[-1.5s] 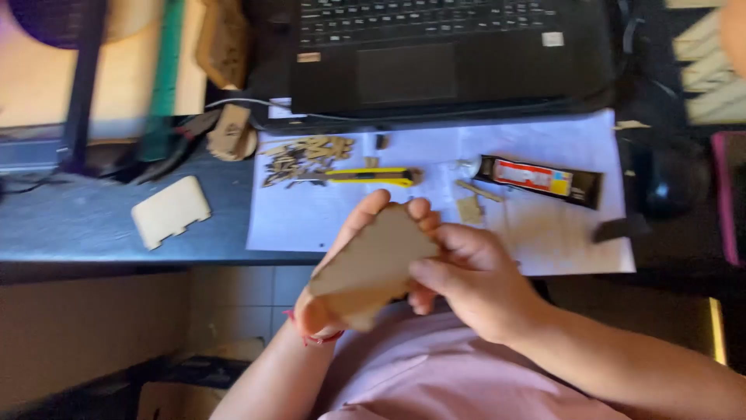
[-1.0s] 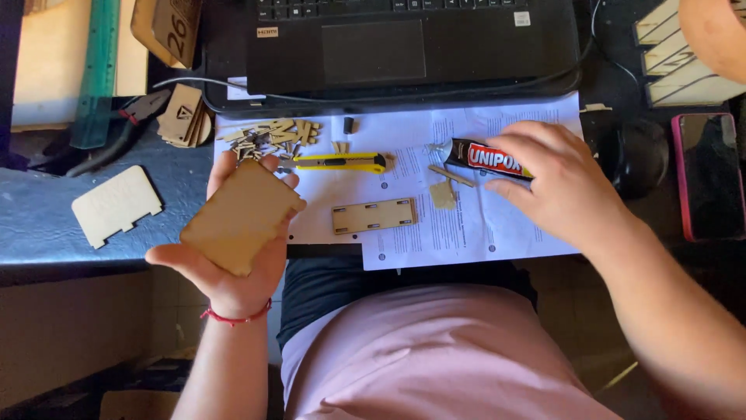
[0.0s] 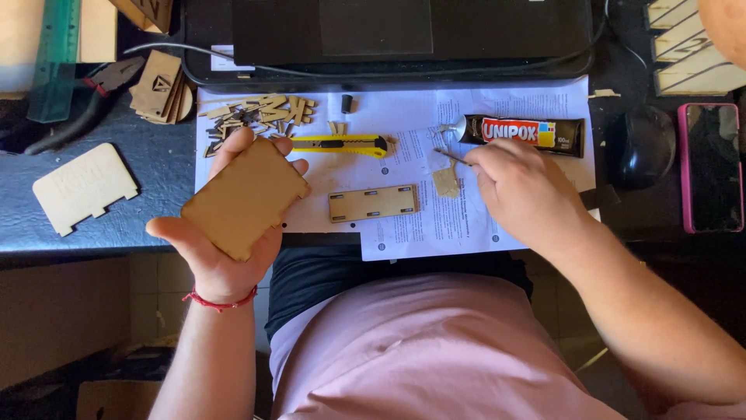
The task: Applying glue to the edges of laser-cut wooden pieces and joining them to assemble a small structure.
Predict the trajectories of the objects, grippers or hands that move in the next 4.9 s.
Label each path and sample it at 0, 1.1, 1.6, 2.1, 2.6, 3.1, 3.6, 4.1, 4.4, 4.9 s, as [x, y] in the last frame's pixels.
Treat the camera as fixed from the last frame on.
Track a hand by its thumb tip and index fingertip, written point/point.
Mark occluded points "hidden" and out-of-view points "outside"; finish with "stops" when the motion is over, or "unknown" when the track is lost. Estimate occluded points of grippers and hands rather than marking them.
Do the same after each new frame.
thin wooden applicator stick: [457, 159] [461, 139] [457, 140] [479, 114] [467, 162] [452, 154] [450, 151] [450, 151] [452, 146] [468, 126]
left hand: [150, 227]/[249, 135] [163, 223]/[261, 135] [162, 227]/[263, 137] stops
right hand: [475, 169]/[469, 161] [476, 151]/[478, 150] [472, 147]/[473, 150] [497, 110]/[493, 115] [483, 176]/[484, 167] [466, 166]/[464, 159] [464, 162]/[462, 157] [471, 164]/[457, 169] [471, 154]/[461, 158] [487, 133]/[482, 134]

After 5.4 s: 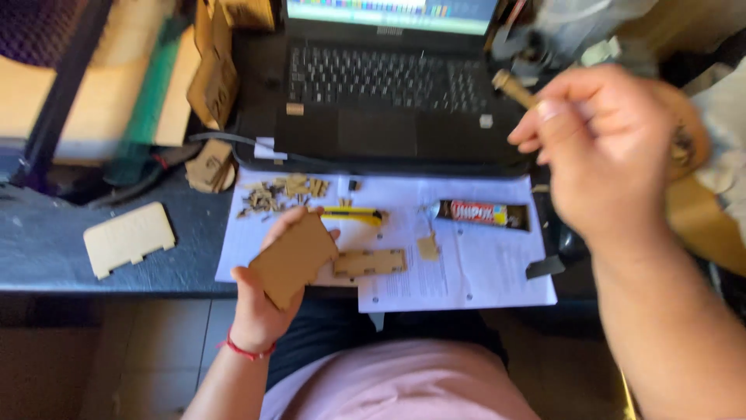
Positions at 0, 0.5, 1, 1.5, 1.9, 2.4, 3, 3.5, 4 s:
tabbed wooden panel with QR code and 28: [293, 259] [323, 265] [349, 275] [358, 281] [359, 280] [364, 283] [374, 288] [376, 287] [376, 279]
thin wooden applicator stick: [525, 97] [474, 235] [433, 277] [442, 275] [441, 277] [451, 280] [443, 289] [452, 282] [450, 304]
left hand: [236, 270]/[303, 214] [236, 268]/[330, 208] [292, 291]/[341, 230] [305, 301]/[352, 239] [310, 302]/[354, 239] [314, 305]/[357, 244] [326, 312]/[368, 249] [334, 311]/[373, 249] [339, 307]/[364, 241]
right hand: [545, 96]/[541, 106] [516, 253]/[518, 256] [447, 272]/[446, 278] [458, 276]/[451, 276] [456, 283]/[453, 281] [461, 288]/[462, 286] [459, 286]/[453, 283] [470, 283]/[464, 277] [462, 309]/[459, 303]

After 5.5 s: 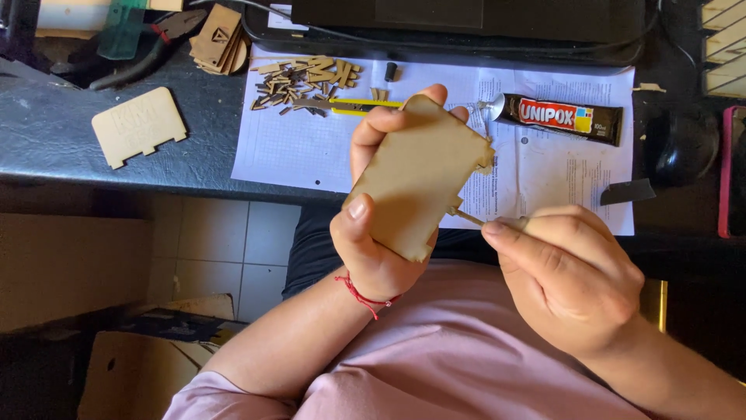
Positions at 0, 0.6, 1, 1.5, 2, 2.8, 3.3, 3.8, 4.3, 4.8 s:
tabbed wooden panel with QR code and 28: [418, 178] [418, 177] [420, 183] [427, 187] [402, 173] [310, 147] [298, 152] [304, 155] [326, 162] [373, 173]
thin wooden applicator stick: [478, 222] [486, 214] [489, 218] [496, 229] [556, 202] [492, 129] [484, 123] [501, 126] [531, 102] [545, 113]
left hand: [364, 199]/[402, 124] [355, 196]/[399, 120] [361, 206]/[404, 127] [365, 210]/[410, 131] [355, 202]/[370, 128] [310, 176]/[260, 126] [299, 181]/[250, 133] [302, 185]/[258, 136] [320, 188]/[282, 139] [361, 198]/[333, 137]
right hand: [500, 226]/[492, 226] [507, 220]/[496, 220] [507, 228]/[506, 220] [512, 242]/[509, 233] [583, 206]/[577, 193] [509, 138]/[500, 135] [497, 133]/[490, 127] [521, 131]/[512, 127] [544, 124]/[539, 107] [565, 137]/[560, 117]

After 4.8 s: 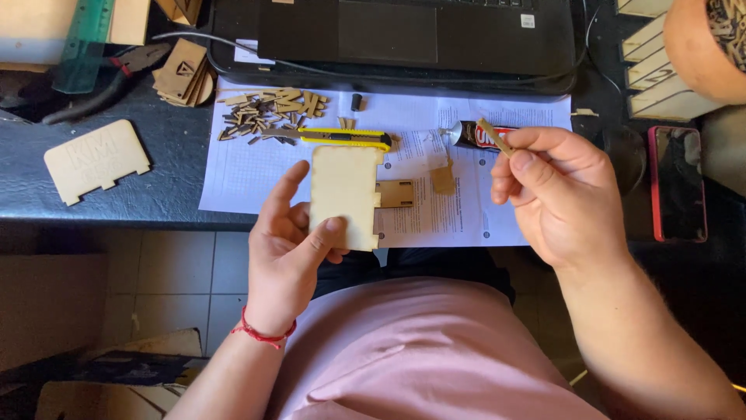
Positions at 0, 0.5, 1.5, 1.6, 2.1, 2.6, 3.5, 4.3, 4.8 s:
tabbed wooden panel with QR code and 28: [345, 198] [309, 198] [312, 199] [316, 199] [362, 196] [370, 185] [398, 170] [403, 172] [410, 175]
thin wooden applicator stick: [498, 140] [453, 148] [459, 138] [462, 138] [514, 113] [610, 13] [463, 218] [468, 229] [469, 223]
left hand: [335, 224]/[303, 166] [306, 224]/[272, 173] [308, 225]/[272, 174] [312, 226]/[275, 175] [352, 219]/[339, 180] [357, 210]/[344, 168] [378, 204]/[369, 161] [383, 207]/[368, 163] [392, 208]/[375, 165]
right hand: [517, 161]/[511, 143] [466, 157]/[459, 148] [480, 148]/[470, 142] [485, 148]/[474, 140] [541, 135]/[530, 120] [650, 34]/[651, 21] [493, 210]/[482, 219] [495, 218]/[490, 226] [495, 212]/[479, 220]

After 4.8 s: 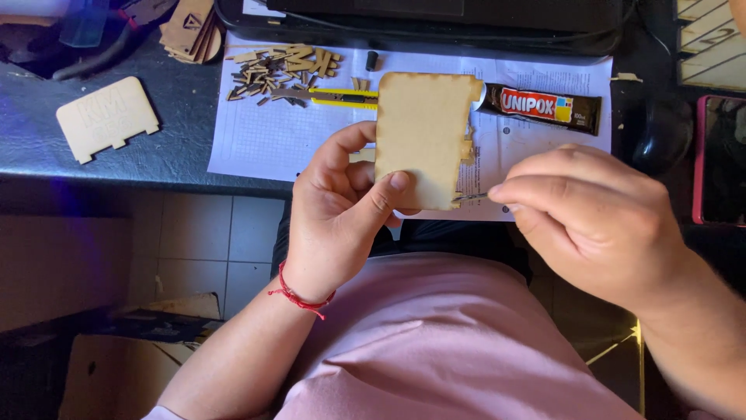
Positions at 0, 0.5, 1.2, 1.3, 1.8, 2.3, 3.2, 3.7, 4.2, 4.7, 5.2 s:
tabbed wooden panel with QR code and 28: [424, 141] [428, 140] [424, 142] [424, 142] [420, 148] [421, 154] [424, 164] [424, 168] [419, 173] [396, 179] [311, 207]
thin wooden applicator stick: [486, 195] [489, 193] [494, 199] [492, 208] [514, 186] [506, 167] [537, 172] [522, 138] [518, 142] [544, 117] [503, 113]
left hand: [403, 176]/[387, 130] [407, 175]/[390, 130] [404, 174]/[389, 130] [405, 175]/[388, 131] [400, 179]/[386, 138] [401, 187]/[386, 145] [400, 189]/[386, 129] [399, 198]/[385, 151] [393, 202]/[382, 154] [365, 201]/[360, 157] [291, 212]/[292, 190]
right hand: [515, 184]/[497, 192] [516, 184]/[505, 189] [524, 196]/[516, 187] [515, 206]/[508, 196] [544, 188]/[541, 174] [535, 167]/[525, 178] [556, 174]/[570, 181] [536, 142]/[541, 153] [536, 137]/[536, 147] [558, 122]/[571, 107] [518, 116]/[515, 109]

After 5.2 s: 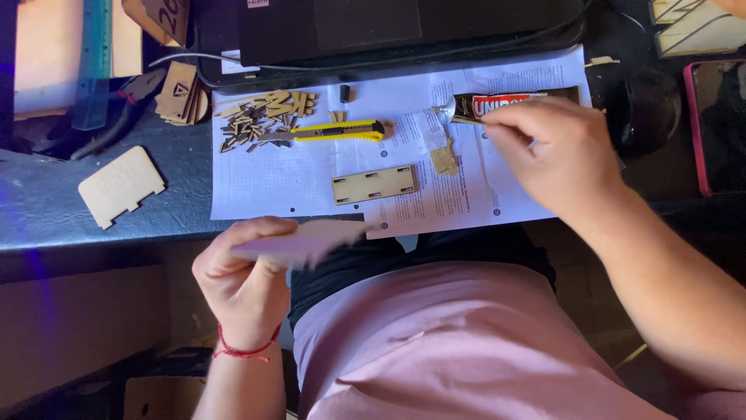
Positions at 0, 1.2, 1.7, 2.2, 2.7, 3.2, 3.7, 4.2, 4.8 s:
tabbed wooden panel with QR code and 28: [301, 243] [324, 203] [381, 200] [398, 205] [401, 205] stops
thin wooden applicator stick: [476, 121] [450, 127] [497, 132] [464, 162] [469, 163] [474, 158] [475, 204] [472, 204] [474, 198]
left hand: [280, 251]/[284, 228] [297, 213]/[304, 212] [354, 200]/[364, 211] [371, 206]/[377, 212] [375, 208]/[380, 210] [375, 209]/[379, 216] stops
right hand: [491, 122]/[486, 116] [469, 124]/[460, 138] [510, 125]/[508, 135] [485, 150]/[496, 162] [492, 151]/[497, 161] [505, 141]/[505, 152] [498, 193]/[501, 199] [498, 196]/[500, 209] [499, 188]/[499, 193]

